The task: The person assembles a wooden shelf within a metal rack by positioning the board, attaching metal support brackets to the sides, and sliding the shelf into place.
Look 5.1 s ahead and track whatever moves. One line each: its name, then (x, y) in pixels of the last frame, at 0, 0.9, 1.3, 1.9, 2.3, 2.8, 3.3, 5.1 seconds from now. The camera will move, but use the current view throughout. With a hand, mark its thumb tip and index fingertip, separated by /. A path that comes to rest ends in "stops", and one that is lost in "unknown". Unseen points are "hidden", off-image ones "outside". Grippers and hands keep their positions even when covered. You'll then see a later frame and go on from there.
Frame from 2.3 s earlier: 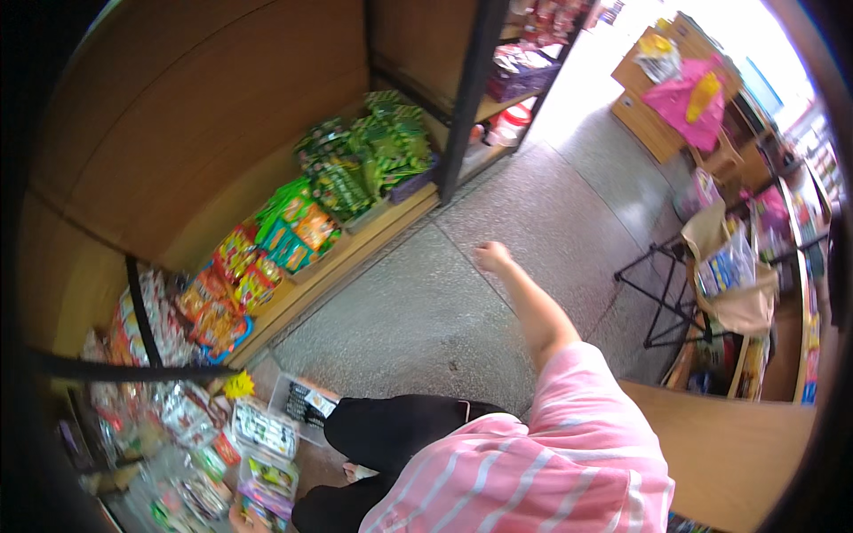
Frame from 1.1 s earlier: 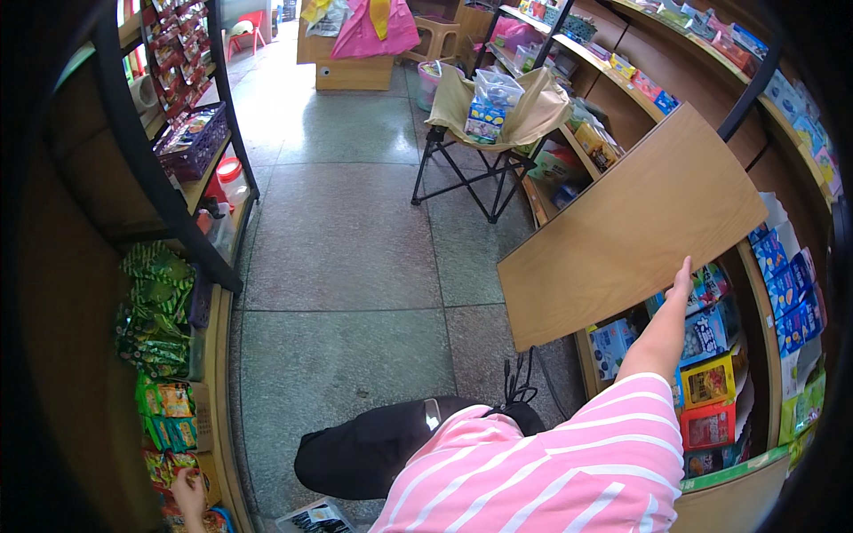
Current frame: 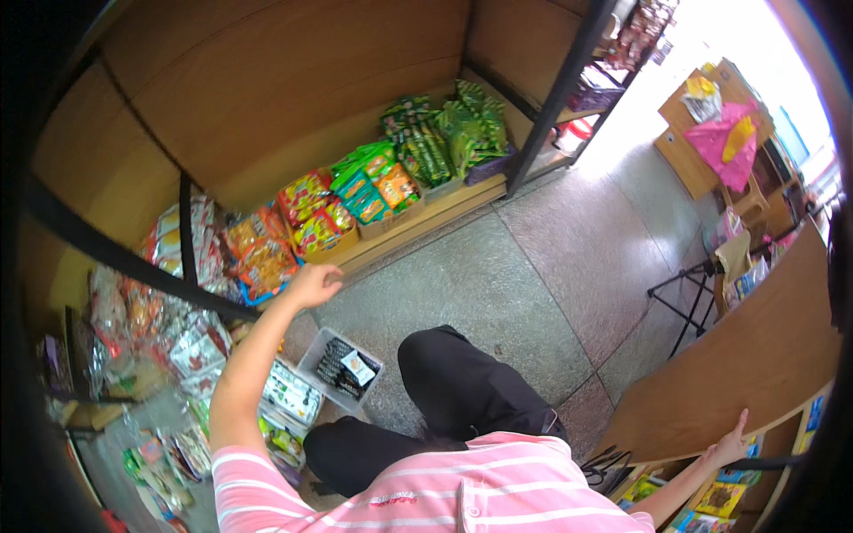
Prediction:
wooden shelf board: (730, 366) (406, 134) (309, 194) (286, 241) (289, 228) (337, 259) (433, 254) (378, 101)
left hand: (342, 289)/(341, 278) (396, 309)/(380, 273) (401, 334)/(381, 305) (444, 355)/(423, 338) (455, 321)/(445, 316) (390, 419)/(337, 373) (382, 410)/(372, 369) (277, 184)/(283, 165)
right hand: (745, 420)/(747, 421) (546, 76)/(532, 66) (399, 42)/(402, 63) (409, 98)/(418, 80) (528, 284)/(503, 283) (583, 273)/(564, 263) (667, 266)/(644, 253) (538, 56)/(527, 51)

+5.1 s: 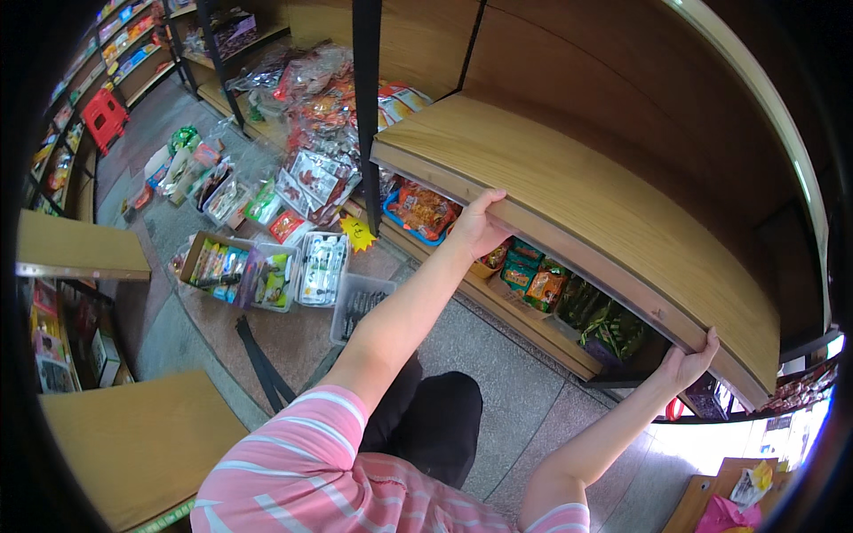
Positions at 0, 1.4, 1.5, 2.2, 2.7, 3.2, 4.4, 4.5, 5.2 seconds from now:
wooden shelf board: (606, 227) (572, 196) (562, 197) (556, 222) (577, 256) (583, 259) (581, 247) (579, 246) (544, 217)
left hand: (503, 191)/(519, 186) (509, 194)/(519, 188) (509, 197)/(517, 192) (478, 224)/(483, 222) (470, 214)/(477, 210) (468, 208)/(475, 205) (461, 222)/(456, 216) (476, 224)/(475, 209) (486, 181)/(476, 154)
right hand: (715, 331)/(714, 319) (689, 315)/(689, 307) (680, 316)/(680, 308) (627, 331)/(627, 322) (616, 322)/(619, 317) (612, 318)/(615, 313) (615, 318)/(604, 338) (625, 327)/(631, 363) (617, 286)/(633, 283)

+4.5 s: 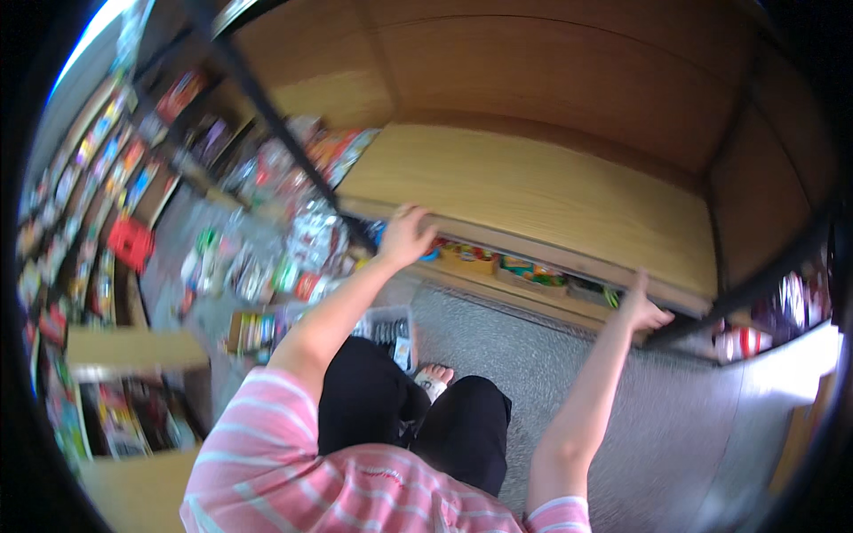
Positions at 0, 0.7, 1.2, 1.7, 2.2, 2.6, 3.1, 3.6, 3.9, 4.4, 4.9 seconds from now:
wooden shelf board: (536, 203) (500, 193) stops
left hand: (426, 229)/(421, 216) (428, 185)/(413, 165) (427, 182)/(419, 165) (277, 435)/(283, 444) (275, 333)/(275, 346) (295, 332)/(296, 336) (301, 336)/(301, 337) (238, 342)/(243, 342) (264, 445)/(267, 447) (318, 524)/(322, 527) (332, 466)/(331, 466)
right hand: (637, 267)/(664, 304) (609, 226)/(630, 214) (565, 229)/(589, 211) (573, 227)/(594, 208) (562, 230)/(576, 206) (473, 254)/(467, 208) (469, 256)/(465, 213) (473, 246)/(466, 207) (474, 242)/(460, 204) (489, 218)/(470, 198) (492, 214)/(476, 196)

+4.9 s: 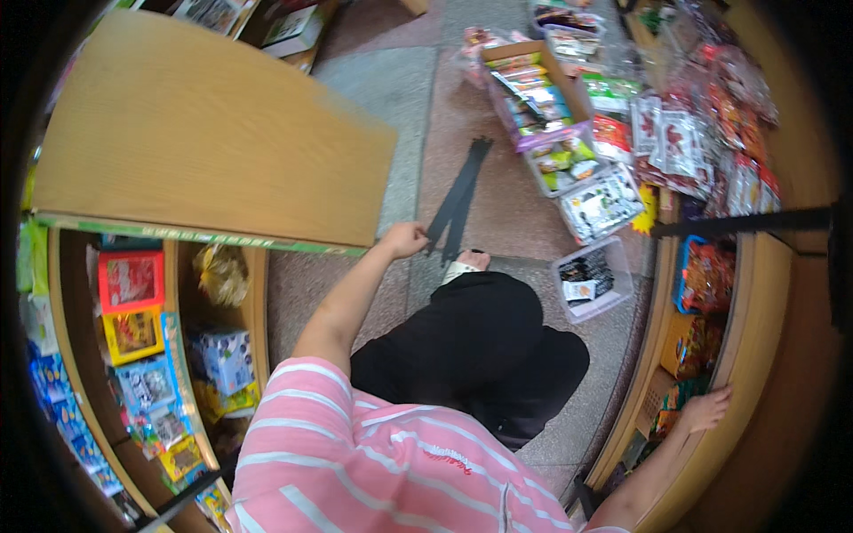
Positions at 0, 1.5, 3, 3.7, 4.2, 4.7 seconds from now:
flat black metal support bracket: (453, 195) hidden (745, 336) (647, 501) outside outside
left hand: (420, 243)/(416, 237) (478, 217)/(476, 209) (696, 383)/(702, 364) (670, 451)/(685, 429) (686, 432)/(709, 431) (671, 467)/(694, 466)
right hand: (717, 399)/(733, 386) (698, 386)/(726, 383) (717, 378)/(726, 369) (652, 521)/(662, 506) outside/(665, 530) outside

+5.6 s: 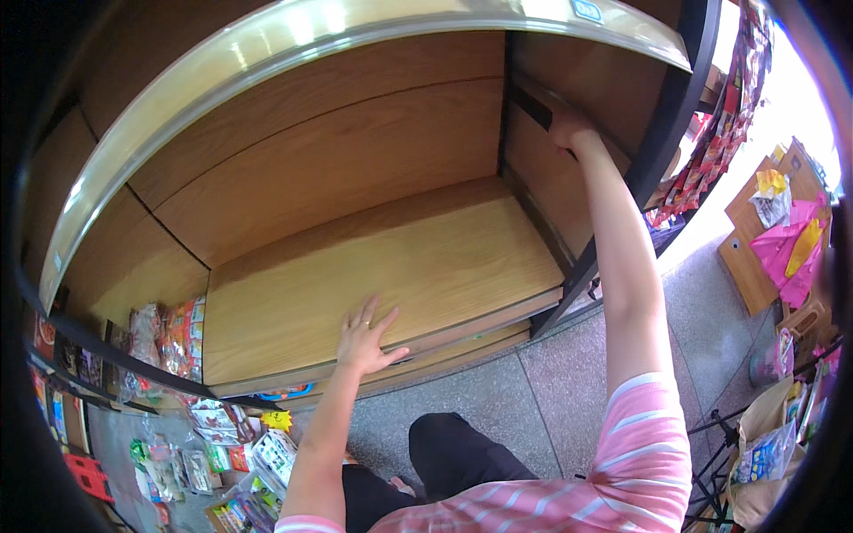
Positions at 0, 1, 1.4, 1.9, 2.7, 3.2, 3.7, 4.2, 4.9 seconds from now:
right hand: (561, 129)/(547, 108) (558, 124)/(540, 92) (550, 116)/(540, 93) (554, 115)/(543, 98) (553, 97)/(549, 92) (544, 116)/(551, 117) (554, 116)/(552, 101) (557, 110)/(557, 101) (557, 120)/(556, 106)

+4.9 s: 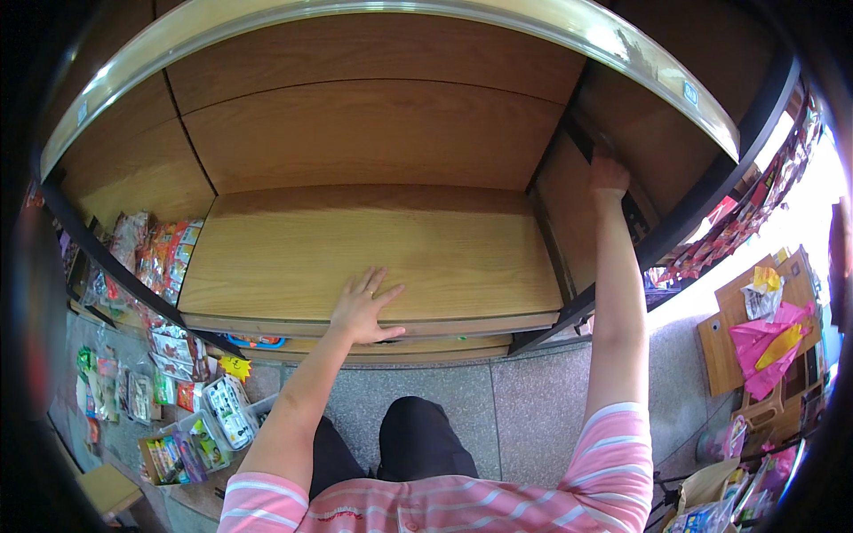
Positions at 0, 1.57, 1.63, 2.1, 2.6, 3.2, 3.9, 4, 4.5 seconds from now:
flat black metal support bracket: (606, 173) (601, 186) (604, 186) (613, 194) (595, 175) (616, 186) (608, 174) stops
right hand: (598, 162)/(601, 149) (577, 159)/(580, 151) (580, 157)/(584, 148) (586, 165)/(592, 159) (609, 226)/(623, 208) (653, 257)/(684, 253) (666, 268)/(690, 271) (665, 268)/(692, 273) (666, 270)/(694, 279)

